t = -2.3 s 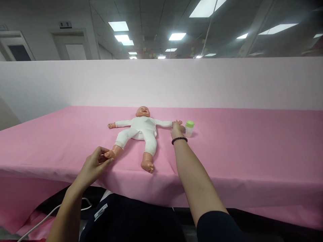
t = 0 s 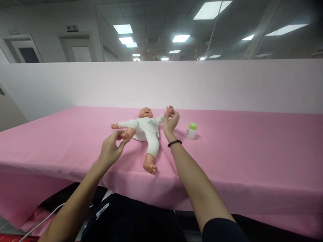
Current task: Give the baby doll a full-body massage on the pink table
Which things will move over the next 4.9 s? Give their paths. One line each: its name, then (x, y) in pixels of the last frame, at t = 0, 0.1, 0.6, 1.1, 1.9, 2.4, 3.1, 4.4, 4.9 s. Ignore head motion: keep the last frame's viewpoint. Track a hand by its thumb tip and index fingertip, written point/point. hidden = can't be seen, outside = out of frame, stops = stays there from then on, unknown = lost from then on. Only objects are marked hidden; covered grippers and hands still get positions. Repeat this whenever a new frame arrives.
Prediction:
baby doll with white cloth body: (145, 130) (145, 131) (145, 131) (144, 132) (144, 132) (141, 129) (139, 131) (142, 129) (141, 129)
left hand: (128, 139)/(126, 136) (134, 130)/(132, 127) (130, 147)/(128, 145) (126, 165)/(125, 162) (117, 124)/(113, 127) (134, 117)/(133, 114) unknown
right hand: (168, 116)/(169, 111) (157, 117)/(157, 112) (171, 116)/(173, 113) (176, 126)/(179, 126) (144, 171)/(150, 161) (153, 132)/(147, 131) (167, 162)/(159, 158) (157, 141)/(152, 133) (151, 139)/(147, 132)

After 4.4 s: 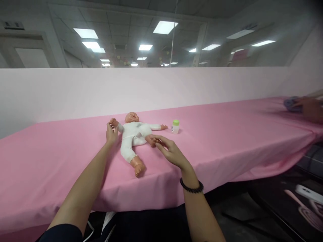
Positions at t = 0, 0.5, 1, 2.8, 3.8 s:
right hand: (155, 143)/(148, 137) (149, 142)/(143, 136) (154, 154)/(143, 148) (158, 159)/(150, 153) (156, 158)/(148, 152)

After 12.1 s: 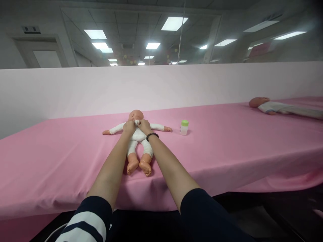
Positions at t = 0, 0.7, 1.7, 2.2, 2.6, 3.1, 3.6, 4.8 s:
left hand: (134, 125)/(136, 127) (135, 129)/(135, 129) (139, 131)/(137, 131) (140, 132)/(138, 134) (139, 136)/(137, 135) (139, 138)/(138, 137) unknown
right hand: (139, 125)/(138, 127) (138, 128)/(137, 129) (140, 132)/(139, 132) (141, 133)/(141, 134) (141, 136)/(140, 135) (141, 137)/(140, 136) (142, 138)/(140, 137) (140, 132)/(140, 132)

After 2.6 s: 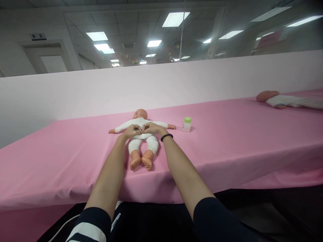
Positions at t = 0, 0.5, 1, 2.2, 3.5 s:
right hand: (145, 133)/(143, 133) (144, 134)/(144, 133) (145, 135)/(144, 135) (144, 130)/(144, 130) (142, 122)/(142, 122)

